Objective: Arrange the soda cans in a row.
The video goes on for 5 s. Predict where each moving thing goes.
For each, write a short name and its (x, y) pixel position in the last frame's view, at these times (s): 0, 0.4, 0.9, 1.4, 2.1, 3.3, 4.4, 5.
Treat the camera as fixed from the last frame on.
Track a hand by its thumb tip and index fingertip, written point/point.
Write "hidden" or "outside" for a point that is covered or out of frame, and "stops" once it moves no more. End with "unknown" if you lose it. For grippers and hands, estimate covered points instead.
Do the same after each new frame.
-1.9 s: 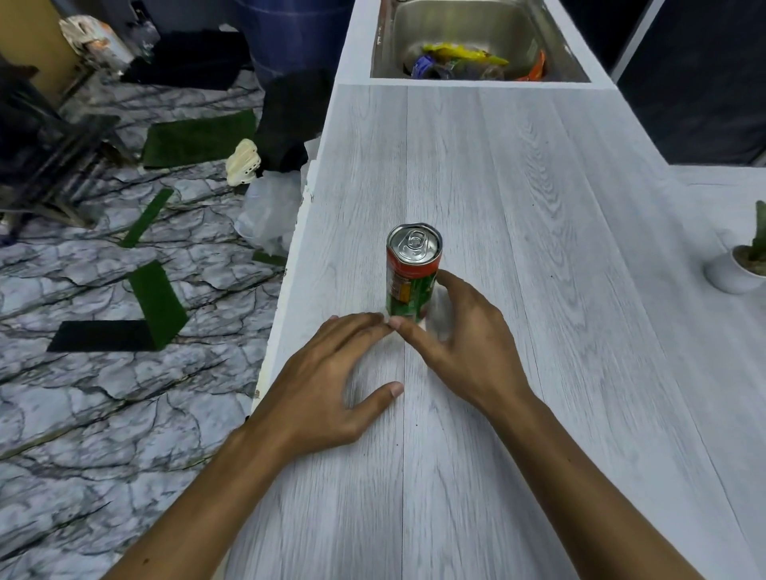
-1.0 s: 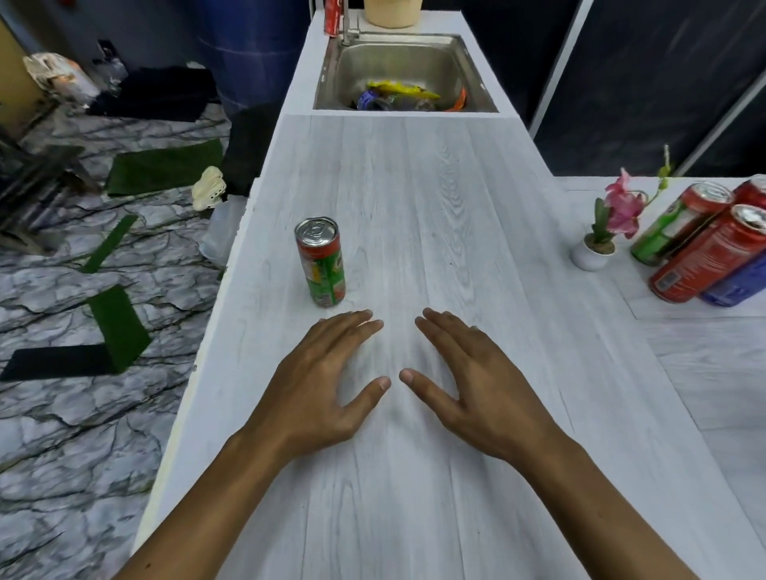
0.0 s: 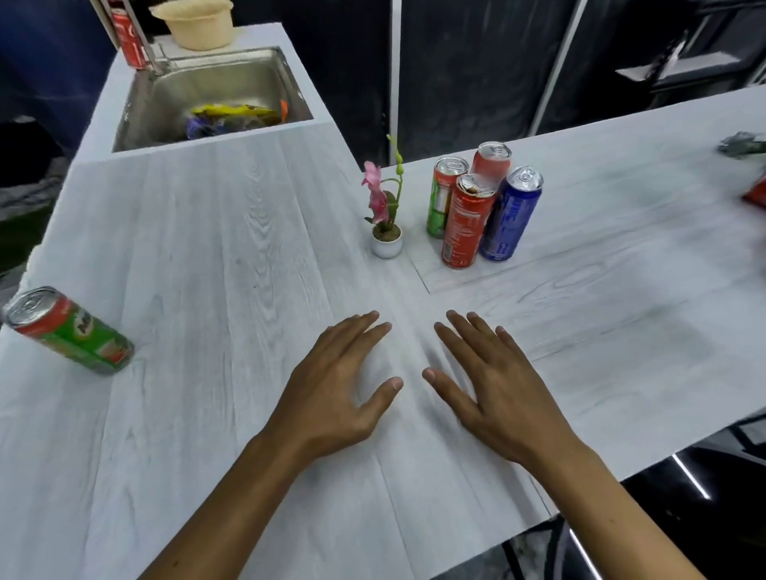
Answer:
red Coca-Cola can: (468, 221) (468, 221) (468, 221) (464, 217) (463, 227) (228, 310) (124, 302) (134, 303)
blue Pepsi can: (511, 215) (511, 215) (511, 215) (508, 212) (509, 225) (295, 299) (195, 288) (198, 287)
left hand: (401, 381)/(389, 317) (455, 349)/(437, 292) (482, 272)/(442, 238) (484, 239)/(442, 217) (484, 247)/(445, 226) (257, 339)/(219, 312) (150, 318)/(113, 305) (160, 315)/(120, 303)
right hand: (432, 371)/(438, 321) (484, 336)/(490, 290) (514, 262)/(531, 233) (496, 235)/(519, 206) (488, 250)/(513, 219) (270, 344)/(299, 291) (169, 327)/(205, 280) (175, 323)/(208, 281)

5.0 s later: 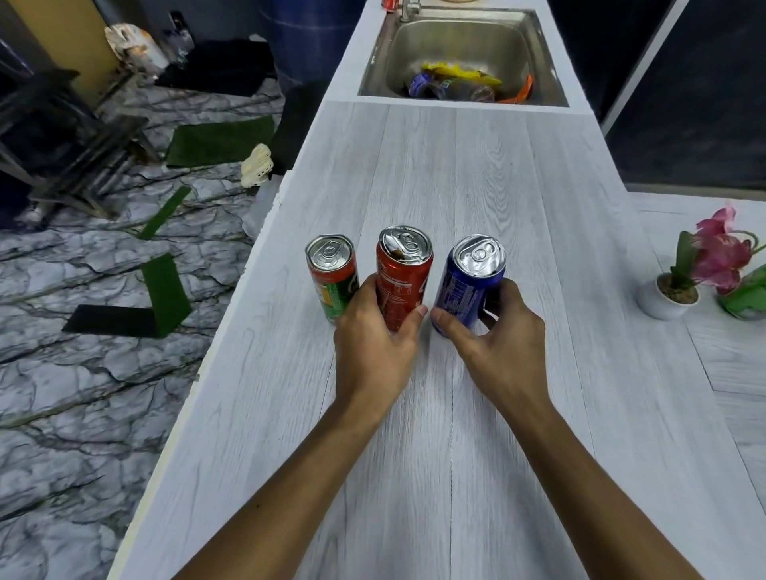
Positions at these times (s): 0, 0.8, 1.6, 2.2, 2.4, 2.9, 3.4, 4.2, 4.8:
green Milo can: (747, 294) (747, 294) (747, 294) (747, 294) (747, 294) (747, 294) (747, 294) outside outside
left hand: (428, 301)/(389, 270) (428, 306)/(374, 272) (516, 422)/(487, 357) (696, 482)/(674, 391) (765, 494)/(742, 405) outside outside outside outside
right hand: (435, 313)/(474, 278) (438, 319)/(479, 279) (540, 405)/(556, 346) (734, 496)/(739, 428) outside outside outside outside outside

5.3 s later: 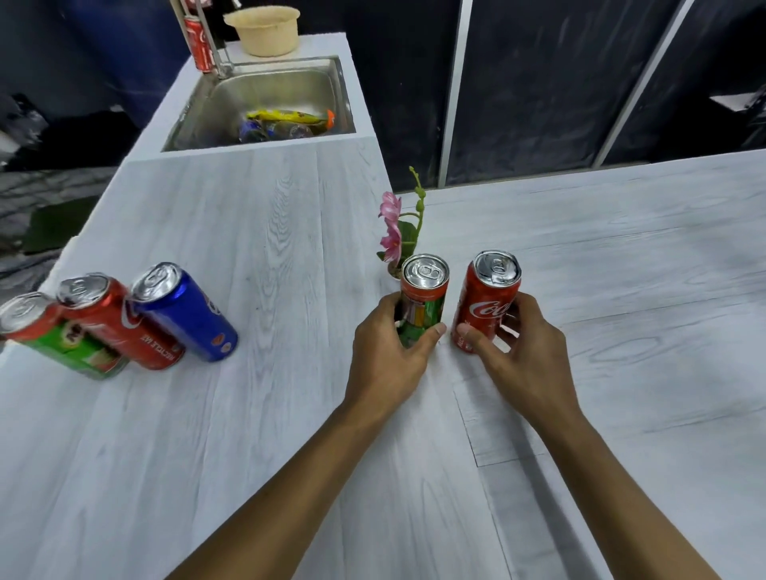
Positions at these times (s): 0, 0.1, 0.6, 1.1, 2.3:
green Milo can: (421, 299) (403, 305) (302, 305) (265, 297) (255, 297)
red Coca-Cola can: (486, 300) (467, 307) (359, 303) (324, 290) (308, 288)
left hand: (444, 323)/(409, 289) (424, 330)/(389, 296) (327, 327)/(292, 299) (287, 314)/(255, 295) (279, 311)/(245, 295)
right hand: (461, 329)/(496, 292) (441, 336)/(477, 297) (339, 337)/(376, 290) (303, 320)/(340, 280) (290, 317)/(324, 283)

